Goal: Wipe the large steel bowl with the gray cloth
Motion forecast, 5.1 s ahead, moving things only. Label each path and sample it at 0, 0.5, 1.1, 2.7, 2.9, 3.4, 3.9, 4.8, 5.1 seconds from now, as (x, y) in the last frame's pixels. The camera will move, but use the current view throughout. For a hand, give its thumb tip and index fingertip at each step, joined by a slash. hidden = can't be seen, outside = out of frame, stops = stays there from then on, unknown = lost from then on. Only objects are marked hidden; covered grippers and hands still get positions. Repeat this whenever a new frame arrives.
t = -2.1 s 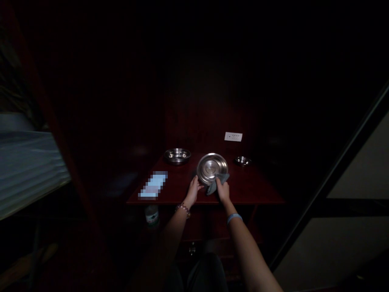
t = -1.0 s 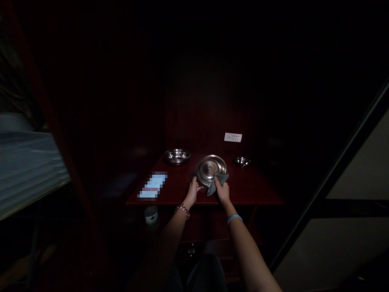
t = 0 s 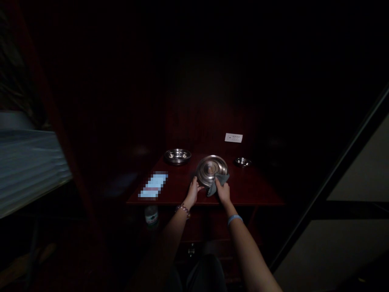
left hand: (198, 176)/(201, 178) (197, 176)/(201, 178) (197, 175)/(202, 177) (200, 176)/(203, 179) (204, 179)/(203, 180) (206, 180)/(203, 177) (206, 181)/(204, 178) (210, 183)/(205, 174) (206, 183)/(200, 173)

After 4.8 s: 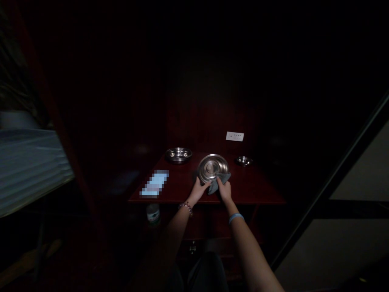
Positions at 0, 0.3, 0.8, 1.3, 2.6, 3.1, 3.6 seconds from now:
large steel bowl: (213, 169) (211, 169) (207, 171) (200, 168) (202, 169) (204, 174) (202, 175)
gray cloth: (219, 181) (218, 182) (225, 176) (222, 176) (226, 177) stops
left hand: (211, 182)/(206, 172) (207, 181)/(201, 171) (197, 174)/(196, 171) (193, 174)/(191, 172) (194, 175)/(194, 172) (196, 178)/(193, 176) (197, 180)/(187, 179)
right hand: (218, 178)/(216, 179) (217, 178)/(216, 179) (224, 175)/(222, 176) (227, 175)/(223, 175) (231, 168)/(225, 172) (245, 169)/(245, 161) (239, 162)/(240, 162)

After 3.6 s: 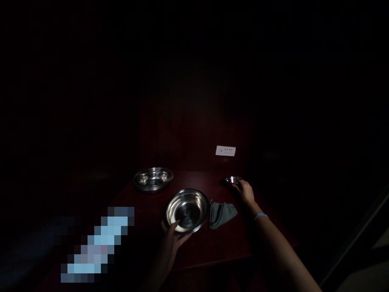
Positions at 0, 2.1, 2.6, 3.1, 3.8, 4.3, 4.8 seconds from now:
large steel bowl: (187, 211) (221, 192) (238, 181) (239, 182) stops
small steel bowl: (233, 182) (220, 186) (237, 177) (238, 179) stops
large steel bowl: (153, 178) (153, 178) (153, 178) (153, 178) (153, 178) (153, 178) (163, 190)
left hand: (179, 219)/(165, 217) (181, 215)/(189, 209) (186, 216)/(194, 218) (194, 224)/(200, 220) (191, 203)/(195, 202) (161, 188)/(161, 185) unknown
right hand: (235, 184)/(235, 183) (227, 206)/(228, 204) (243, 186)/(241, 187) unknown

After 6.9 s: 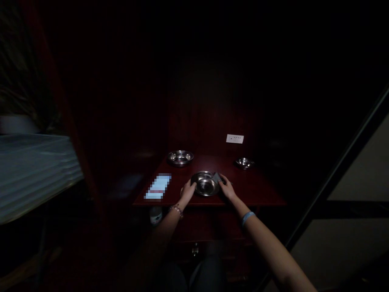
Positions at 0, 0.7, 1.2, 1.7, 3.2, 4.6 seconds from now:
large steel bowl: (205, 183) (210, 179) (208, 180) (209, 180) (212, 181) (214, 177)
left hand: (196, 183)/(197, 179) (200, 175)/(202, 172) (199, 176)/(201, 174) (199, 176)/(200, 174) (206, 180)/(203, 175) (205, 177)/(206, 174)
right hand: (218, 179)/(218, 175) (226, 178)/(227, 173) (218, 180)/(220, 182) (222, 177)/(223, 171) (221, 180)/(221, 182) (220, 180)/(220, 183)

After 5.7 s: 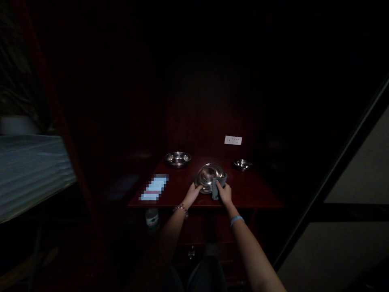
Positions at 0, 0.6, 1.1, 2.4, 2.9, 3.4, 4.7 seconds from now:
left hand: (203, 184)/(203, 179) (212, 191)/(209, 183) (204, 182)/(203, 175) (201, 184)/(202, 178) (205, 183)/(199, 173) unknown

